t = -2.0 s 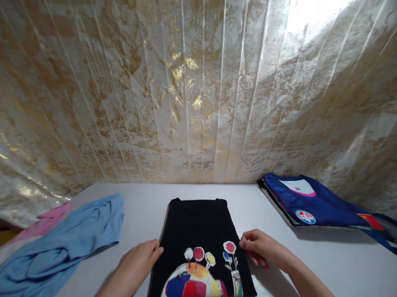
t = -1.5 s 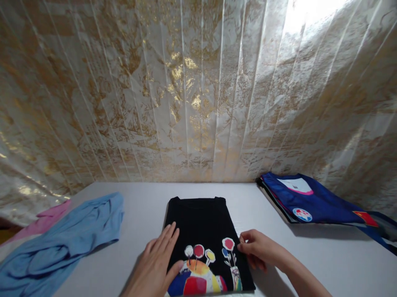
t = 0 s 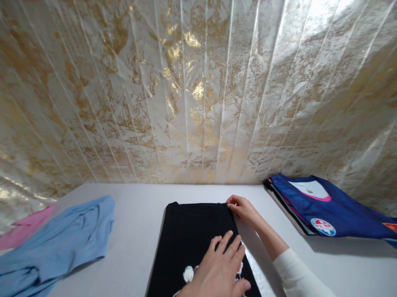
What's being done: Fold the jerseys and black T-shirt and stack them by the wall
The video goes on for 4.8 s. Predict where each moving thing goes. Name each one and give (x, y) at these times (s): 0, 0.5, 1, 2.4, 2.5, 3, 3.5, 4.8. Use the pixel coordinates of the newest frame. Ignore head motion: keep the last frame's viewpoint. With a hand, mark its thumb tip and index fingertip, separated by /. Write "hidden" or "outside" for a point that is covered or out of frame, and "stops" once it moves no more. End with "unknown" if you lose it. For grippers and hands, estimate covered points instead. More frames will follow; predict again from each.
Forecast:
left hand: (252, 287)/(248, 248) (251, 287)/(247, 248) (247, 282)/(249, 249) (186, 274)/(174, 240) (185, 275)/(175, 242) (179, 266)/(175, 237) (175, 268)/(174, 238) (207, 225)/(208, 226)
right hand: (228, 205)/(227, 205) (228, 206)/(227, 206) (228, 207)/(226, 204) (211, 245)/(216, 220) (208, 253)/(215, 225) (200, 284)/(206, 246) (201, 283)/(205, 246) (230, 266)/(223, 243)

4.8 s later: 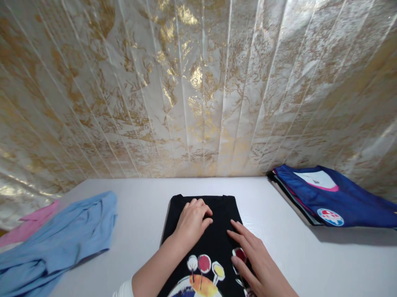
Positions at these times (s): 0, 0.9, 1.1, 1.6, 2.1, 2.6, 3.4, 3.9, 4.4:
left hand: (209, 217)/(211, 218) (215, 226)/(216, 227) (244, 279)/(246, 250) (232, 219)/(239, 219) (223, 216)/(227, 203) (223, 220)/(232, 207) (235, 197)/(234, 199) stops
right hand: (233, 257)/(226, 234) (249, 218)/(242, 211) (243, 204)/(239, 205) (236, 197)/(242, 211) (241, 220)/(244, 227) (244, 221)/(247, 221) (249, 250)/(253, 254) (257, 253)/(266, 267) (261, 270)/(267, 282)

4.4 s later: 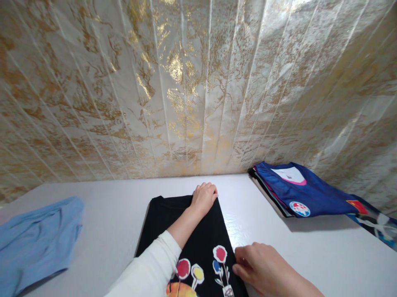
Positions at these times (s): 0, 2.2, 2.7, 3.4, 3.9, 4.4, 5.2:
right hand: (240, 267)/(245, 278) (154, 204)/(152, 203) (154, 202)/(155, 202) (187, 250)/(177, 240) (191, 271)/(190, 236) (201, 220)/(202, 201) (212, 212)/(211, 199)

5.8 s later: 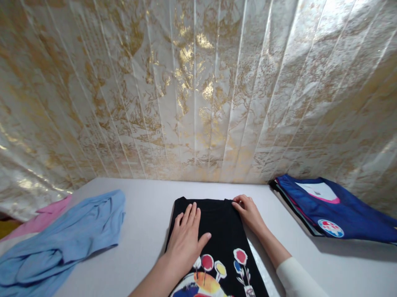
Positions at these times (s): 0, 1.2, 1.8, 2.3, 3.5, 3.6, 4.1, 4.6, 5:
left hand: (206, 232)/(199, 209) (230, 199)/(228, 197) (236, 197)/(232, 195) (231, 204)/(232, 196) (165, 291)/outside (165, 290)/outside (163, 296)/(167, 282) outside/(173, 286) outside/(205, 293)
right hand: (234, 201)/(233, 203) (239, 204)/(235, 200) (255, 268)/(250, 260) (266, 270)/(259, 262) (265, 295)/(258, 272) (264, 293)/(256, 272) (263, 295)/(256, 277) (262, 291)/(255, 278) (190, 246)/(183, 226)

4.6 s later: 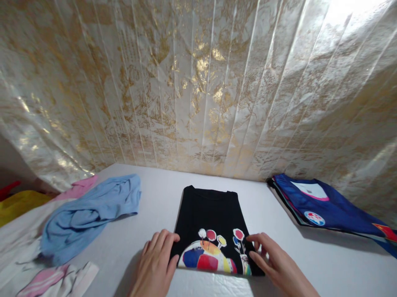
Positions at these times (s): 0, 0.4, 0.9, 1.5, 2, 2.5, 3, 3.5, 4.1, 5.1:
black T-shirt with colorful print: (212, 224) (212, 224) (212, 224) (212, 224) (212, 224) (210, 212) stops
left hand: (173, 254)/(181, 243) (187, 273)/(204, 252) (159, 252)/(163, 237) (174, 239)/(178, 221) (226, 202)/(238, 200) (229, 203)/(239, 208) (240, 231)/(246, 232) (247, 234)/(248, 235) (253, 240)/(249, 234) (241, 201)/(243, 205)
right hand: (249, 252)/(244, 245) (195, 218)/(189, 204) (180, 208)/(182, 194) (202, 193)/(200, 183) (251, 220)/(249, 226) (258, 249)/(248, 241) (254, 249)/(249, 244) (255, 245)/(252, 246) (252, 240)/(251, 244) (250, 254)/(255, 257)

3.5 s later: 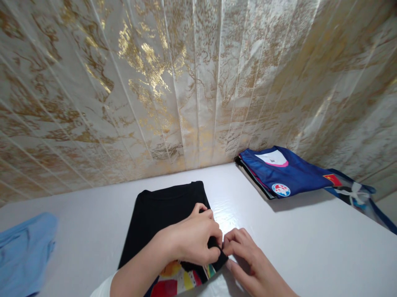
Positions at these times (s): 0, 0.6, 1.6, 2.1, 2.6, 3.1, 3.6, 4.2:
left hand: (217, 253)/(217, 255) (224, 258)/(219, 251) (209, 199)/(212, 204) (209, 201)/(209, 203) (214, 199)/(214, 199) (191, 196)/(198, 185) (189, 240)/(187, 214) (202, 264)/(208, 232)
right hand: (228, 260)/(225, 265) (224, 257)/(224, 262) (226, 269)/(231, 273) (228, 273)/(231, 273) (226, 268)/(232, 273) (227, 260)/(229, 264) (201, 197)/(203, 202) (190, 183)/(196, 185)

